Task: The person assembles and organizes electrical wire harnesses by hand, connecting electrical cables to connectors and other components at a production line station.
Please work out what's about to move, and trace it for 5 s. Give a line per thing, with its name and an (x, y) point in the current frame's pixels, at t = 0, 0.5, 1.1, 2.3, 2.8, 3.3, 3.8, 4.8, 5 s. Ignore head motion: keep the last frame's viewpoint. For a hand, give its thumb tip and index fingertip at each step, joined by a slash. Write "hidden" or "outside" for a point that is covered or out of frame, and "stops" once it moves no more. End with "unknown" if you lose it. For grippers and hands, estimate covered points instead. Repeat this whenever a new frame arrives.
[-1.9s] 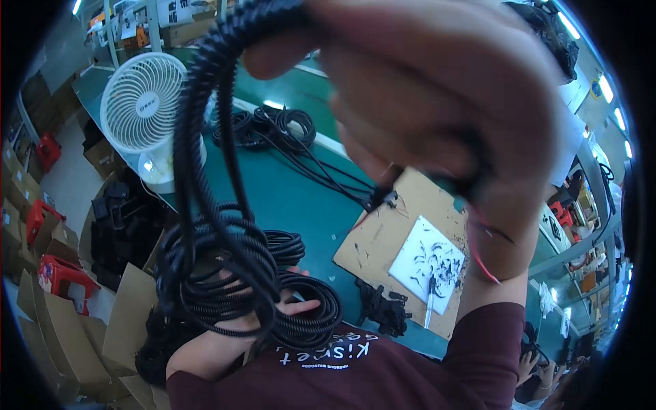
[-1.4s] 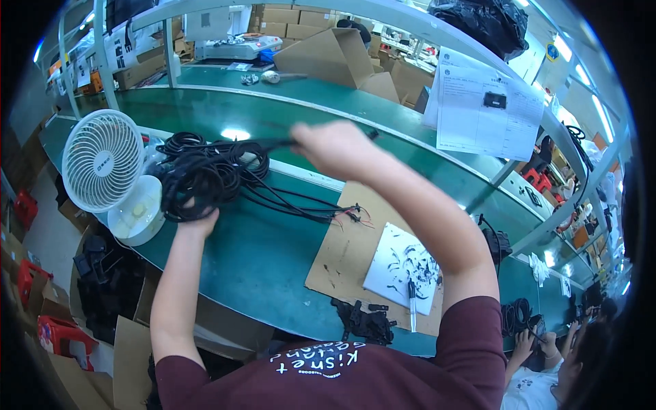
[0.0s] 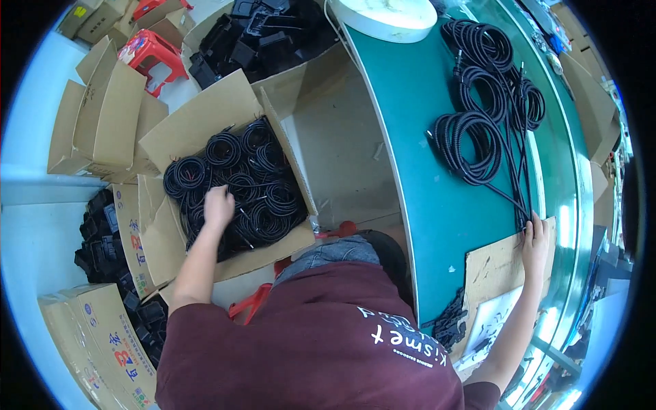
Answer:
bunch of coiled black cables: hidden hidden hidden (254, 207) (247, 204) (237, 185) (239, 215) (245, 239) (247, 211)
left hand: (228, 196)/(225, 187) (238, 205)/(236, 200) (251, 207)/(248, 195) (228, 207)/(227, 211) (219, 175)/(210, 188) (242, 201)/(236, 194) (215, 169)/(216, 182) (224, 221)/(224, 222) (238, 182)/(237, 175)
right hand: (533, 223)/(535, 210) (527, 236)/(536, 221) (523, 239)/(536, 220) (323, 226)/(313, 208) (292, 215)/(282, 206) (329, 215)/(321, 224) (323, 213)/(320, 223) (303, 225)/(297, 234) (312, 222)/(310, 236)

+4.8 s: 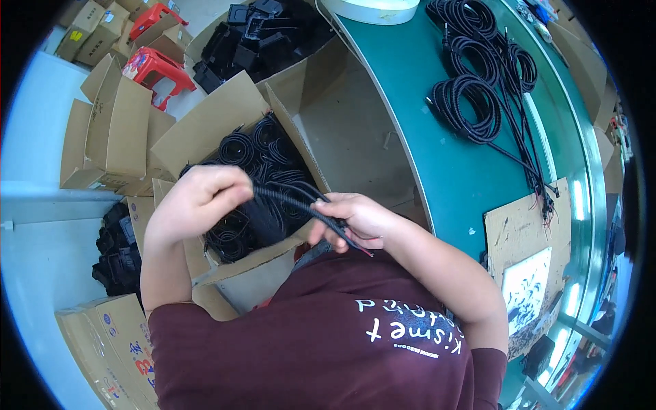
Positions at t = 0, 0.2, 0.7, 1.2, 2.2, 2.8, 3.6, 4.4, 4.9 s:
bunch of coiled black cables: (264, 213) (267, 189) (269, 165) (273, 156) (288, 175) (329, 21) (485, 97) (520, 116) (520, 116)
single coiled black cable: hidden hidden hidden hidden hidden hidden hidden (556, 114) (582, 142)
left hand: (243, 192)/(243, 194) (255, 162)/(254, 156) (257, 223)/(251, 220) (229, 151)/(232, 163) (249, 183)/(294, 181) (399, 4)/(442, 20) (502, 173)/(503, 163) (541, 104)/(533, 76) (551, 110)/(551, 81)
right hand: (321, 199)/(316, 210) (329, 194)/(329, 208) (352, 188)/(353, 187) (332, 208)/(332, 208) (308, 273)/(295, 253) (553, 381)/(560, 349) (553, 232)/(558, 225) (613, 191)/(604, 189) unknown

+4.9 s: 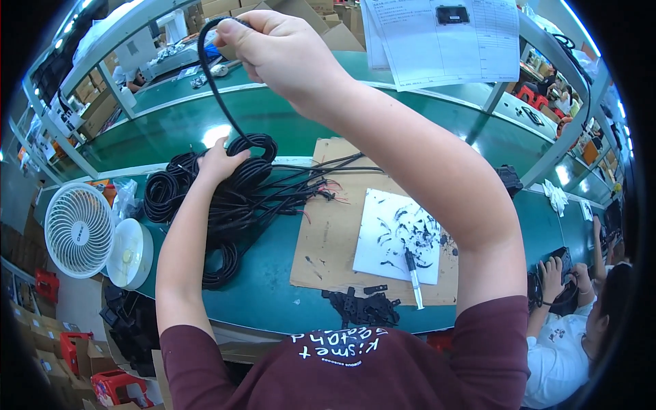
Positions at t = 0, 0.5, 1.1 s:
single coiled black cable: (250, 157) (165, 231) (223, 271)
left hand: (242, 154)/(222, 137) (152, 256)/(121, 251) (217, 301)/(201, 279)
right hand: (221, 31)/(217, 44) (444, 143)/(427, 136) (390, 299)/(385, 290)

